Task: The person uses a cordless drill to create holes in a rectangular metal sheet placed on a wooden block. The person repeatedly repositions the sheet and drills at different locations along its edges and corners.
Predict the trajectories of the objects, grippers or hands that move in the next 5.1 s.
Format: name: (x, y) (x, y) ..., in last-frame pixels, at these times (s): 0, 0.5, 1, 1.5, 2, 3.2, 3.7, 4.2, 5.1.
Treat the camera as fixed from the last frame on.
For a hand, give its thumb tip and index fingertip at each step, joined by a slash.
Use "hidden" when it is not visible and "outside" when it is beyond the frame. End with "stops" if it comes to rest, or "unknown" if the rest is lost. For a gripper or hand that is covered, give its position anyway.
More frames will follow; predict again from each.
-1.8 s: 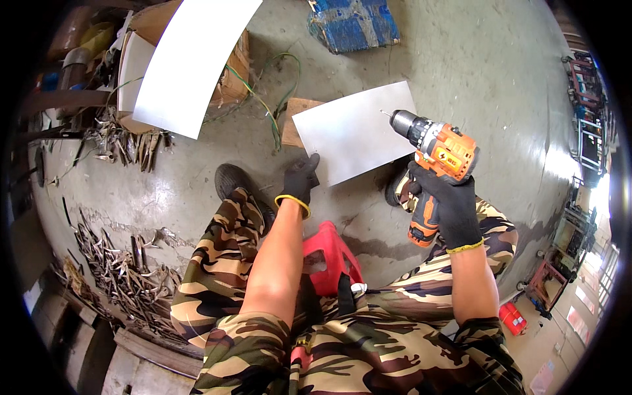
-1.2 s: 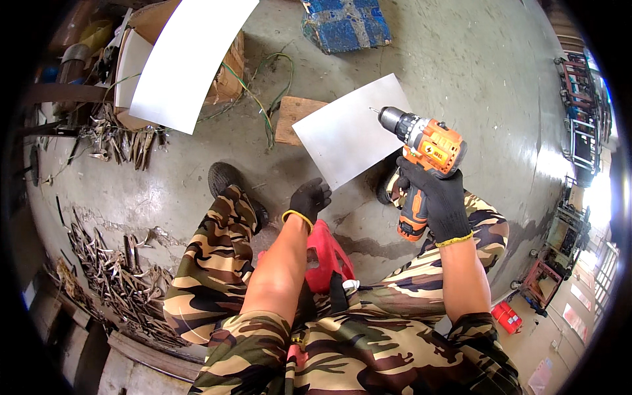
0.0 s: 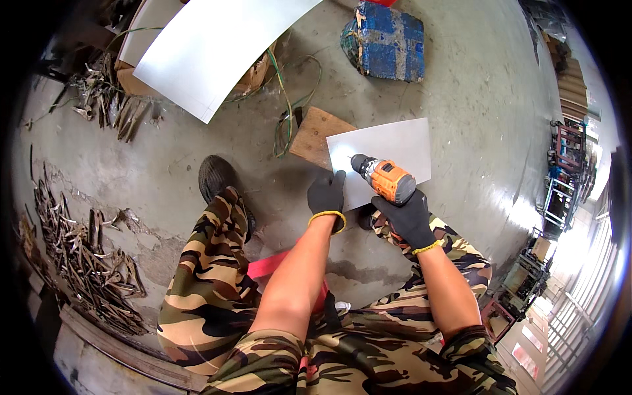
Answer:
orange cordless drill: (388, 181) (379, 173) (375, 177) (376, 178) (375, 176) (374, 164) (390, 155) (377, 162) (374, 165)
left hand: (342, 174)/(335, 185) (336, 161)/(328, 174) (338, 159)/(329, 168) (337, 159)/(329, 166) (336, 158)/(329, 167) (341, 157)/(334, 166) (379, 143)/(358, 135) (396, 148)/(392, 154) (394, 153)/(390, 153)
right hand: (378, 201)/(382, 187) (368, 193)/(375, 179) (365, 196)/(372, 183) (362, 197)/(372, 184) (362, 196)/(371, 184) (364, 187)/(371, 179) (380, 179)/(385, 165) (382, 186)/(386, 179) (375, 191)/(380, 174)

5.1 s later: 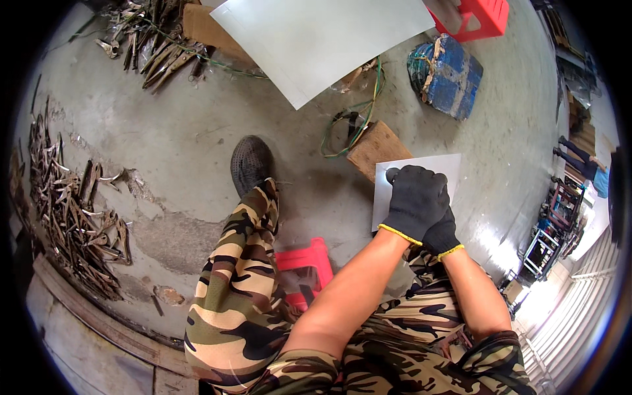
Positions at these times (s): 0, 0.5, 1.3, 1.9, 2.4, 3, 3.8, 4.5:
left hand: (443, 189)/(439, 188) (443, 187)/(437, 189) (443, 187)/(437, 189) (442, 190)/(436, 191) (441, 191)/(435, 192) (440, 190)/(435, 191) (438, 202)/(435, 199) (437, 200)/(435, 196)
right hand: (405, 213)/(412, 198) (406, 214)/(414, 196) (403, 215)/(411, 192) (402, 214)/(412, 189) (401, 215)/(411, 193) (400, 214)/(410, 190) (391, 224)/(400, 205) (393, 225)/(401, 210)

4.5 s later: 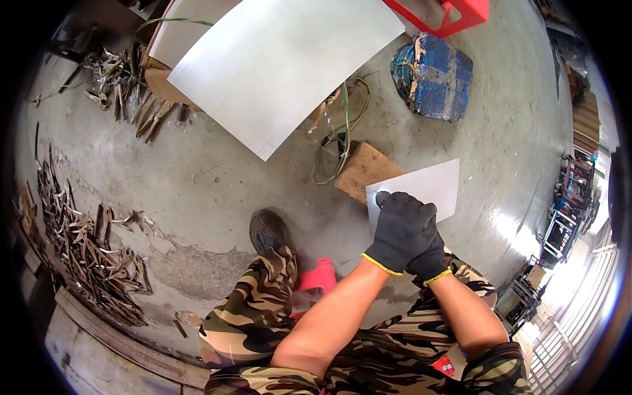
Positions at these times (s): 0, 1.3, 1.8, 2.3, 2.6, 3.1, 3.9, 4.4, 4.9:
orange cordless drill: (404, 214) (405, 215) (402, 213) (402, 215) (402, 214) (401, 214) (429, 226) (426, 221) (410, 195)
small rectangular metal sheet: (415, 194) (415, 194) (415, 194) (415, 194) (415, 194) (415, 194) (402, 200) (389, 206) (391, 214)
left hand: (431, 217)/(429, 214) (431, 217)/(429, 213) (429, 215)/(428, 213) (429, 217)/(428, 213) (429, 216)/(429, 213) (429, 215)/(427, 212) (360, 205)/(354, 203) (351, 193)/(344, 191) (366, 203)/(353, 203)
right hand: (392, 242)/(400, 226) (395, 242)/(400, 229) (392, 238)/(397, 219) (394, 239)/(399, 227) (393, 241)/(398, 227) (393, 237)/(399, 223) (405, 244)/(408, 235) (408, 240)/(409, 227) (396, 219)/(399, 211)

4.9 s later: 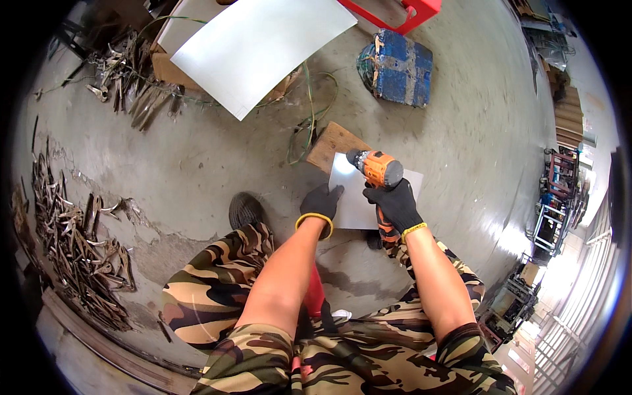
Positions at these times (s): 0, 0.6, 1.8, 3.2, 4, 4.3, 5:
orange cordless drill: (379, 170) (378, 172) (395, 176) (377, 161) (379, 169) stops
left hand: (340, 185)/(329, 190) (339, 184)/(328, 188) (339, 182)/(330, 186) (355, 158)/(341, 148) (403, 167)/(398, 166) stops
right hand: (367, 192)/(370, 187) (367, 193)/(372, 186) (379, 194)/(383, 188) (375, 182)/(379, 169) (379, 195)/(383, 178) stops

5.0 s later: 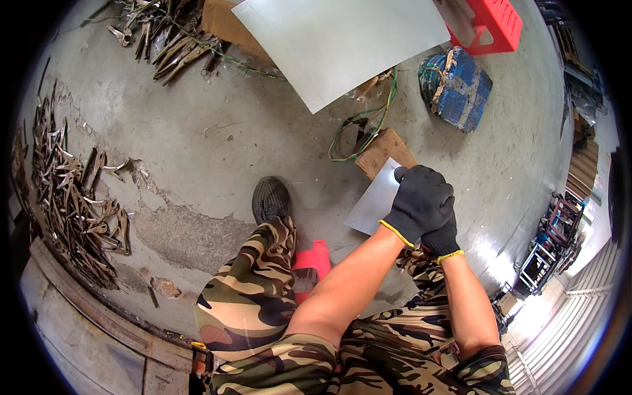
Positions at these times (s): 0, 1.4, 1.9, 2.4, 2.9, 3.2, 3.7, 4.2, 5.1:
orange cordless drill: (421, 191) (420, 190) (420, 189) (418, 191) (418, 186) (463, 221) (477, 270) (479, 277) (481, 275)
small rectangular metal sheet: (389, 203) (389, 203) (389, 203) (394, 206) (395, 204) (395, 200) (388, 190) (399, 198) (420, 208)
left hand: (448, 201)/(445, 196) (450, 200)/(444, 198) (447, 200)/(442, 196) (380, 181)/(359, 173) (389, 183)/(370, 185) (384, 181)/(364, 181) (349, 184)/(340, 188) (316, 150)/(317, 158) (313, 184)/(333, 181)
right hand: (411, 210)/(419, 193) (409, 211)/(416, 192) (409, 209)/(418, 195) (403, 208)/(412, 199) (403, 201)/(415, 194) (444, 234)/(449, 224) (459, 278)/(460, 266) (457, 280)/(457, 266) (468, 281)/(466, 267)

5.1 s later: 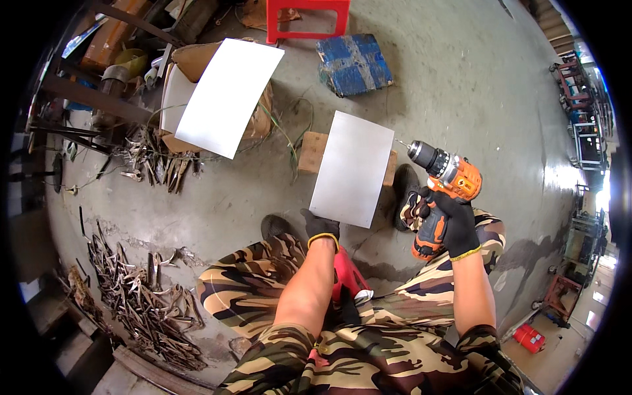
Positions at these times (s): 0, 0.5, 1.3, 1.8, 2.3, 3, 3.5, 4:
orange cordless drill: (452, 180) (461, 179) (458, 180) (446, 181) (458, 184) (409, 177) (380, 172) (376, 174)
small rectangular metal sheet: (353, 169) (358, 170) (365, 171) (349, 182) (374, 175) (374, 172) (373, 165) (372, 163)
left hand: (300, 207)/(318, 197) (289, 203)/(285, 197) (339, 189)/(330, 196) (345, 208)/(342, 214) (353, 179)/(361, 185) (355, 176)/(359, 184) (348, 169)/(351, 185) (350, 172)/(351, 185)
right hand: (437, 195)/(431, 184) (448, 192)/(437, 186) (440, 194)/(439, 181) (429, 198)/(423, 191) (448, 205)/(433, 197) (397, 198)/(401, 184) (375, 191)/(382, 173) (369, 192)/(381, 173)

